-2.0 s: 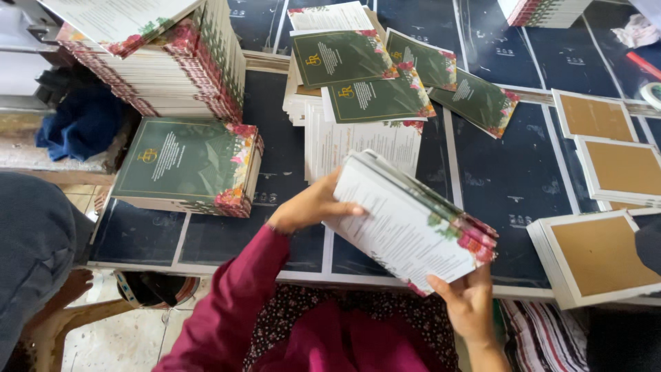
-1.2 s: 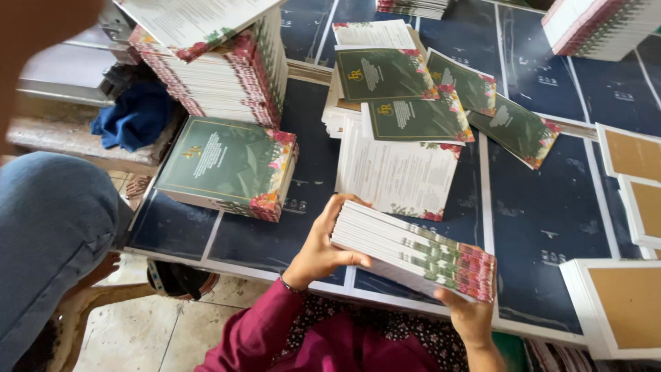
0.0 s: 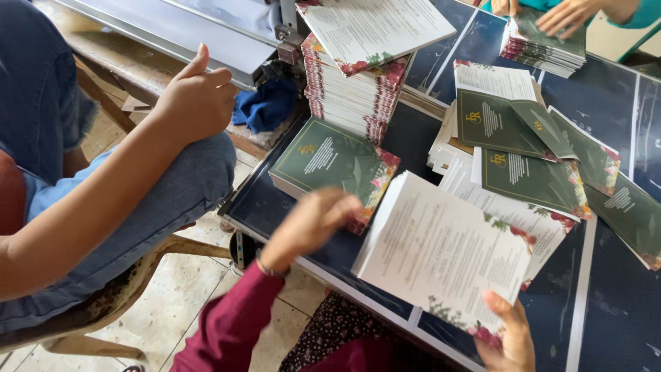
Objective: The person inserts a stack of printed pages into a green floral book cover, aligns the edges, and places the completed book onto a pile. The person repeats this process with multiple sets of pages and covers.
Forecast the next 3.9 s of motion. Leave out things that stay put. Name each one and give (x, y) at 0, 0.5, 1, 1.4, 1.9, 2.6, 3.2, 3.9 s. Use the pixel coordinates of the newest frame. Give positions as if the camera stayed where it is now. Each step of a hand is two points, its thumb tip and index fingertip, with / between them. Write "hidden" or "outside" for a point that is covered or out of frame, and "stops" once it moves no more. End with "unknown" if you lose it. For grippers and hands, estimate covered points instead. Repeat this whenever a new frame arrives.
stack of white floral printed cards: (444, 256) (448, 293) (422, 265) (421, 264) (429, 271) (454, 287) (429, 314) (451, 217)
stack of green floral books: (336, 165) (333, 170) (332, 170) (334, 169) (336, 168) (380, 186) (425, 260) (414, 277)
left hand: (357, 202)/(357, 216) (324, 155)/(288, 154) (328, 146)/(294, 156) (324, 138)/(308, 156) (321, 144)/(314, 157) (356, 150)/(349, 157) (429, 235)/(401, 247) (374, 263)/(376, 195)
right hand: (478, 330)/(488, 294) (482, 324)/(480, 300) (451, 291)/(454, 273) (449, 289)/(453, 269) (459, 298)/(459, 276) (460, 294)/(457, 278) (499, 295)/(468, 275) (459, 322)/(475, 271)

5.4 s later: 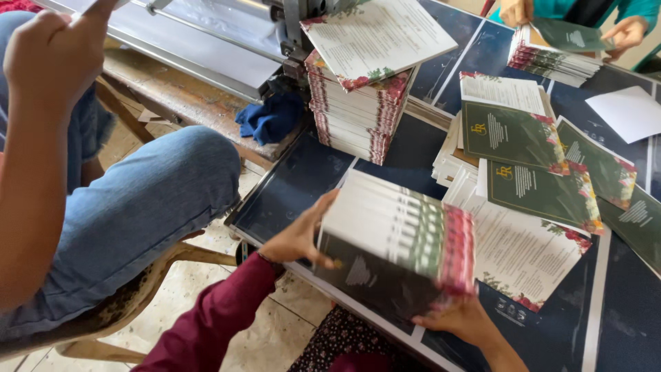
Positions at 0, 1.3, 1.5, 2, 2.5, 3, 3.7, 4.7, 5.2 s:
stack of white floral printed cards: (408, 207) (330, 204) (330, 204) (330, 204) hidden hidden hidden hidden hidden
stack of green floral books: (393, 258) (326, 155) (321, 202) stops
green floral cover sheet: (542, 192) (542, 192) (542, 192) (548, 183) (561, 171) (484, 269) (466, 307) (479, 328) (459, 279)
green floral cover sheet: hidden hidden hidden hidden hidden hidden (357, 188) (338, 163) (338, 163)
printed card with brown back: (522, 248) (522, 248) (522, 248) (515, 243) (522, 259) (472, 350) (447, 362) (447, 362) (459, 340)
left hand: (334, 268)/(343, 188) (297, 122)/(280, 126) (339, 130)/(338, 124) (498, 193)/(497, 191) (505, 162)/(496, 160) (449, 306)/(440, 310) (315, 152)/(322, 151) (439, 310)/(441, 308) (399, 278)/(388, 271)
right hand: (418, 321)/(422, 291) (421, 233)/(430, 221) (516, 248)/(537, 238) (529, 252)/(560, 226) (549, 277)/(571, 248) outside/(483, 362) (502, 346)/(507, 337) (521, 361)/(519, 339) outside/(463, 357)

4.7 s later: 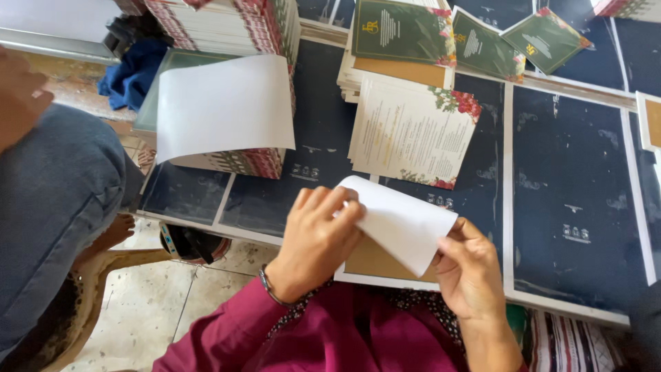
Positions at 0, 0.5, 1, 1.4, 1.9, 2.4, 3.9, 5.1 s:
green floral cover sheet: (398, 222) (365, 181) (400, 220) (405, 226) (400, 229) (400, 228) (395, 227) hidden
green floral cover sheet: (225, 106) (225, 106) (225, 106) (225, 106) (225, 106) (225, 106) (225, 106) (232, 93)
printed card with brown back: (377, 263) (395, 243) (352, 202) (352, 202) (352, 202) (352, 202) hidden hidden
printed card with brown back: (415, 132) (415, 132) (415, 132) (415, 132) (415, 132) (415, 132) (413, 119) (393, 225)
left hand: (357, 218)/(355, 215) (312, 202)/(299, 198) (344, 226)/(338, 216) (347, 232)/(341, 234) (347, 234)/(339, 233) (347, 237)/(338, 235) (340, 229)/(346, 195) (253, 111)/(240, 112)
right hand: (442, 239)/(439, 221) (392, 276)/(403, 256) (446, 259)/(454, 255) (450, 265)/(469, 259) (445, 266)/(448, 263) (439, 267)/(443, 258) (433, 138)/(441, 108) (386, 280)/(398, 253)

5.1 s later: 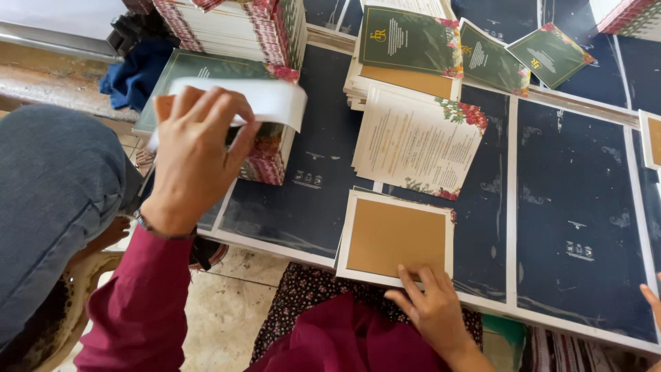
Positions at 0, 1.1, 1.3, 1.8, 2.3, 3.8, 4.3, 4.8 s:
green floral cover sheet: (238, 101) (414, 243) (408, 241) (403, 242) stops
printed card with brown back: (420, 141) (420, 141) (420, 141) (420, 141) (420, 141) (420, 141) (410, 143) (416, 160)
left hand: (258, 121)/(245, 122) (350, 254)/(341, 255) (347, 251)/(340, 250) (347, 256)/(339, 252) (347, 256)/(338, 251) (348, 249)/(349, 215) (355, 282)/(356, 235) (406, 74)/(398, 73)
right hand: (387, 295)/(399, 268) (470, 283)/(474, 282) (461, 279)/(467, 279) (455, 278)/(460, 271) (446, 277)/(451, 272) (438, 243)/(447, 223) (431, 142)/(445, 116) (455, 193)/(458, 193)

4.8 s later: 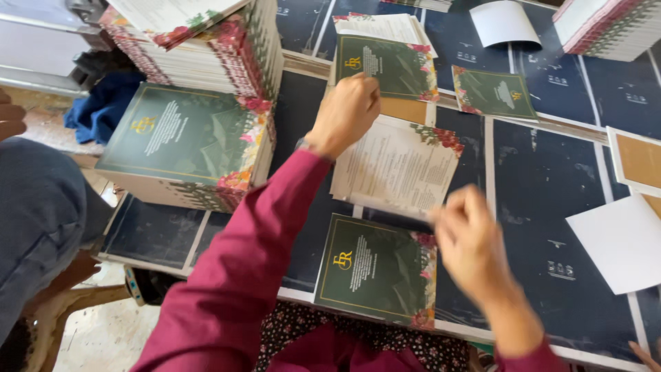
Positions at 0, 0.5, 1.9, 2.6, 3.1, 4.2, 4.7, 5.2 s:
green floral cover sheet: (387, 67) (377, 66) (394, 230) (405, 237) (445, 256) (391, 253) (390, 266) (392, 271)
green floral cover sheet: hidden hidden (171, 154) (201, 138) (193, 148) stops
printed card with brown back: (393, 186) (406, 276) (377, 285) (377, 285) (372, 267) (390, 311) hidden hidden
left hand: (379, 100)/(372, 99) (430, 87)/(436, 81) (65, 126)/(48, 126) (112, 139)/(85, 128) (343, 313)/(338, 260) (338, 248)/(321, 250) (325, 286)/(333, 252) (328, 291)/(336, 258)
right hand: (432, 218)/(435, 219) (382, 324)/(388, 311) (439, 264)/(448, 252) (446, 271)/(454, 260) (473, 293)/(481, 270) (447, 292)/(452, 288) (438, 313)/(446, 312) (440, 319)/(448, 318)

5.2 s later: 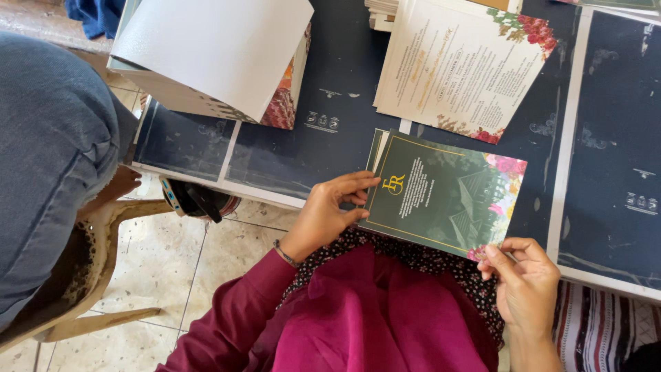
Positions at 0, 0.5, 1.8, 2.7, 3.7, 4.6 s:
green floral cover sheet: (442, 196) (437, 193) (429, 197) (431, 194) (424, 192) hidden
green floral cover sheet: (215, 50) (215, 50) (215, 50) (215, 50) (213, 12) (445, 179)
printed card with brown back: (463, 68) (463, 68) (463, 68) (463, 68) (437, 134) (384, 226)
left hand: (368, 215)/(379, 180) (369, 218)/(376, 181) (373, 193)/(382, 158) (389, 239)/(392, 165) (149, 54)/(149, 58) (361, 193)/(342, 166)
right hand: (489, 249)/(498, 249) (476, 247)/(488, 243) (473, 249)/(491, 203) (493, 188)/(502, 169) (502, 154)/(500, 148) (492, 240)/(500, 232)

